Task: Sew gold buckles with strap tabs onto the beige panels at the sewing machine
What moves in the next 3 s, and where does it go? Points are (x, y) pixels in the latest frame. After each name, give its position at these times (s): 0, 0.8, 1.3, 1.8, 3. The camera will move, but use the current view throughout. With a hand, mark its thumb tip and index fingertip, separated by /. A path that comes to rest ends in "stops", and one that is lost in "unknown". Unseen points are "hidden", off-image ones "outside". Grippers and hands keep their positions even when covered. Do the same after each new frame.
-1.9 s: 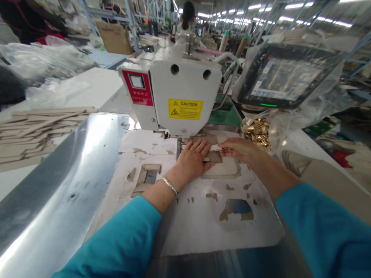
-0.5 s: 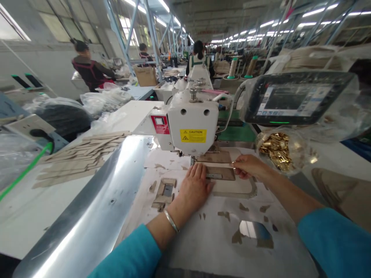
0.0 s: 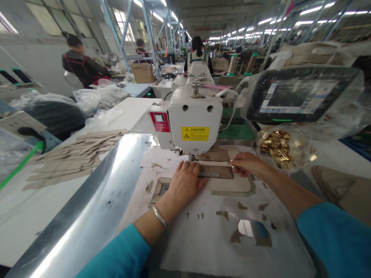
beige panel with strap tab: (223, 181) (193, 178) (203, 176) (222, 177) (265, 166)
left hand: (206, 180)/(202, 167) (177, 172)/(173, 166) (188, 172)/(184, 162) (196, 179)/(196, 166) (197, 197)/(200, 189)
right hand: (229, 163)/(233, 164) (201, 162)/(202, 163) (212, 159)/(213, 160) (230, 160)/(232, 161) (277, 161)/(285, 162)

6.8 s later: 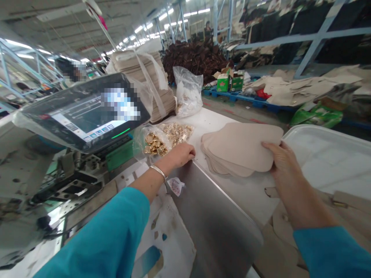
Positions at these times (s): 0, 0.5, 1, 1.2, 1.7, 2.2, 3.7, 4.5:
left hand: (193, 156)/(194, 157) (196, 156)/(195, 158) (150, 149)/(153, 148) (165, 149)/(167, 149) (204, 157)/(203, 159) (197, 155)/(197, 156) (159, 172)/(159, 176) (155, 169)/(159, 170)
right hand: (261, 144)/(269, 138) (261, 144)/(268, 137) (259, 145)/(265, 139) (260, 145)/(267, 137) (261, 144)/(269, 138) (260, 145)/(265, 138) (256, 147)/(260, 136) (255, 146)/(262, 136)

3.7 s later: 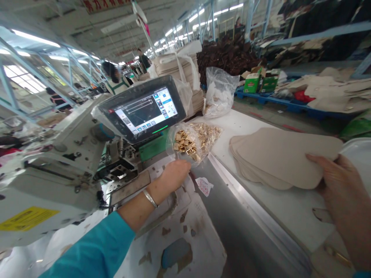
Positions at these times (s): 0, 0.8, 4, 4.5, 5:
stack of beige panels: (284, 158) (282, 156) outside outside outside
right hand: (303, 158)/(310, 146) (303, 156)/(312, 146) (253, 174)/(252, 177) (197, 148)/(192, 138) (200, 156)/(203, 163)

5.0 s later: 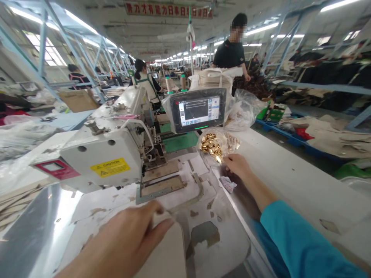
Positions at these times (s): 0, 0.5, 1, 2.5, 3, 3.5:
stack of beige panels: (162, 251) (174, 221) stops
clear bag of gold buckles: (216, 146) (219, 141) (229, 142) (219, 151) (218, 156) (219, 159)
left hand: (178, 204)/(172, 202) (207, 137)/(205, 142) (208, 135)/(206, 143) (195, 150)/(195, 153) (191, 154)/(191, 157) (188, 155)/(188, 159)
right hand: (225, 158)/(226, 165) (244, 135)/(242, 142) (252, 147)/(253, 159) unknown

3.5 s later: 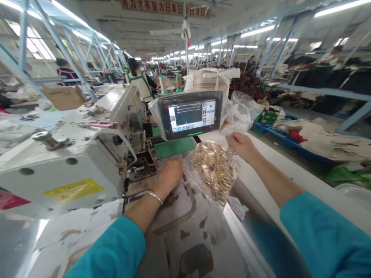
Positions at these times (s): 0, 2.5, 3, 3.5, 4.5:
stack of beige panels: (154, 259) (154, 259) (154, 259) (154, 259) outside
left hand: (180, 164)/(180, 167) (194, 154)/(196, 155) (195, 150)/(196, 152) (200, 157)/(202, 148) outside/(113, 260)
right hand: (227, 137)/(231, 144) (222, 135)/(220, 141) (217, 170)/(218, 149) (222, 150)/(220, 148) (198, 214)/(193, 191)

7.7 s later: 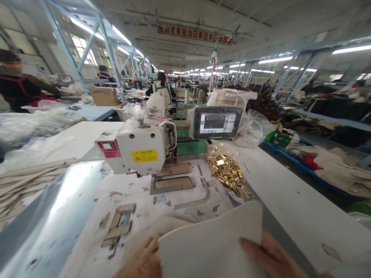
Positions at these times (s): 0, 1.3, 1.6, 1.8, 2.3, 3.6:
stack of beige panels: (148, 239) (179, 249) stops
single beige panel: (212, 247) (187, 189) (182, 188) (181, 189) (181, 189) (176, 195)
left hand: outside/(192, 264) (185, 231)/(173, 205) (183, 229)/(174, 206) (182, 226)/(177, 205) (182, 221)/(179, 205) (164, 222)/(160, 211)
right hand: (250, 226)/(235, 221) (193, 179)/(192, 177) unknown

